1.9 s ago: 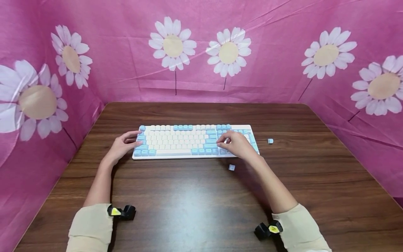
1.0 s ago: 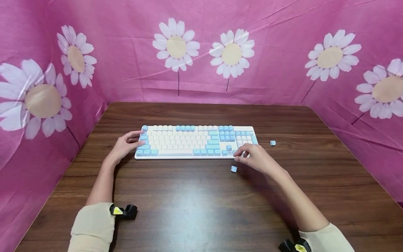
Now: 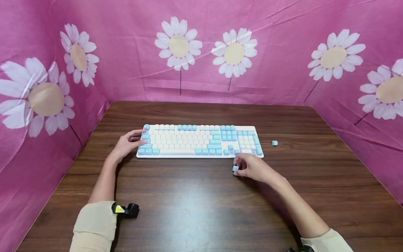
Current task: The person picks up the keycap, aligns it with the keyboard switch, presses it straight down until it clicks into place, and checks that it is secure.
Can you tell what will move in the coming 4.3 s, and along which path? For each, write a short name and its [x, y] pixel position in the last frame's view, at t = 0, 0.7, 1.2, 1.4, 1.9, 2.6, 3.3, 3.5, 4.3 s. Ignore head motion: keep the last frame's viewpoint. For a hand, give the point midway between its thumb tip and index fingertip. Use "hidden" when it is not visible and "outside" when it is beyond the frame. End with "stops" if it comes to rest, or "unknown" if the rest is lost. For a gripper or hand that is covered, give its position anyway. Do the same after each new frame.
light blue keycap: [236, 169] [235, 168] [234, 164] [233, 161] [233, 154] [233, 150] stops
right hand: [239, 172] [239, 173] [238, 167] [237, 164] [236, 157] [236, 152] stops

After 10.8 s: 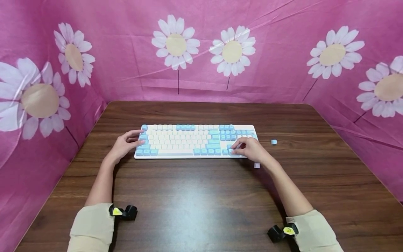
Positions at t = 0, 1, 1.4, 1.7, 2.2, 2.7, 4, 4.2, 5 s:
right hand: [236, 152] [236, 152] [236, 152] [236, 153] [236, 153] [239, 149] [262, 159] [262, 163] [260, 168]

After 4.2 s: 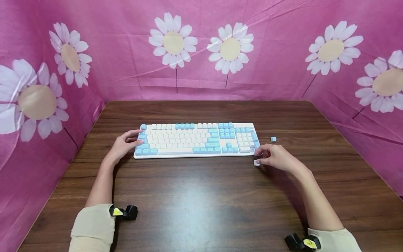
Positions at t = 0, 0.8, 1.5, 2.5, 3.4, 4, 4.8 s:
white keycap: [257, 162] [257, 163] [256, 161] [256, 155] [255, 149] stops
right hand: [261, 160] [260, 165] [260, 165] [259, 157] [260, 151] stops

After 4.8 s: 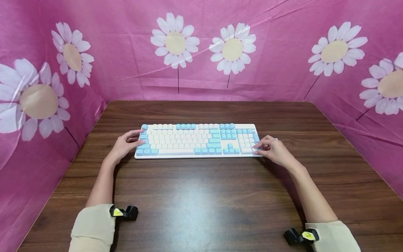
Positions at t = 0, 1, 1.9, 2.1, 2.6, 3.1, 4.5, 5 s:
light blue keycap: [276, 139] [276, 139] [276, 139] [276, 139] [276, 139] [276, 139] [272, 140] [267, 135]
right hand: [259, 151] [260, 150] [260, 151] [260, 151] [268, 145] [280, 137] [278, 140] [272, 136]

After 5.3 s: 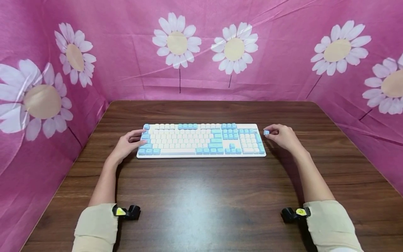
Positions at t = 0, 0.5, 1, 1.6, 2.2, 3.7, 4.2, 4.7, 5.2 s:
light blue keycap: [266, 133] [260, 130] [256, 130] stops
right hand: [271, 133] [265, 130] [262, 130] stops

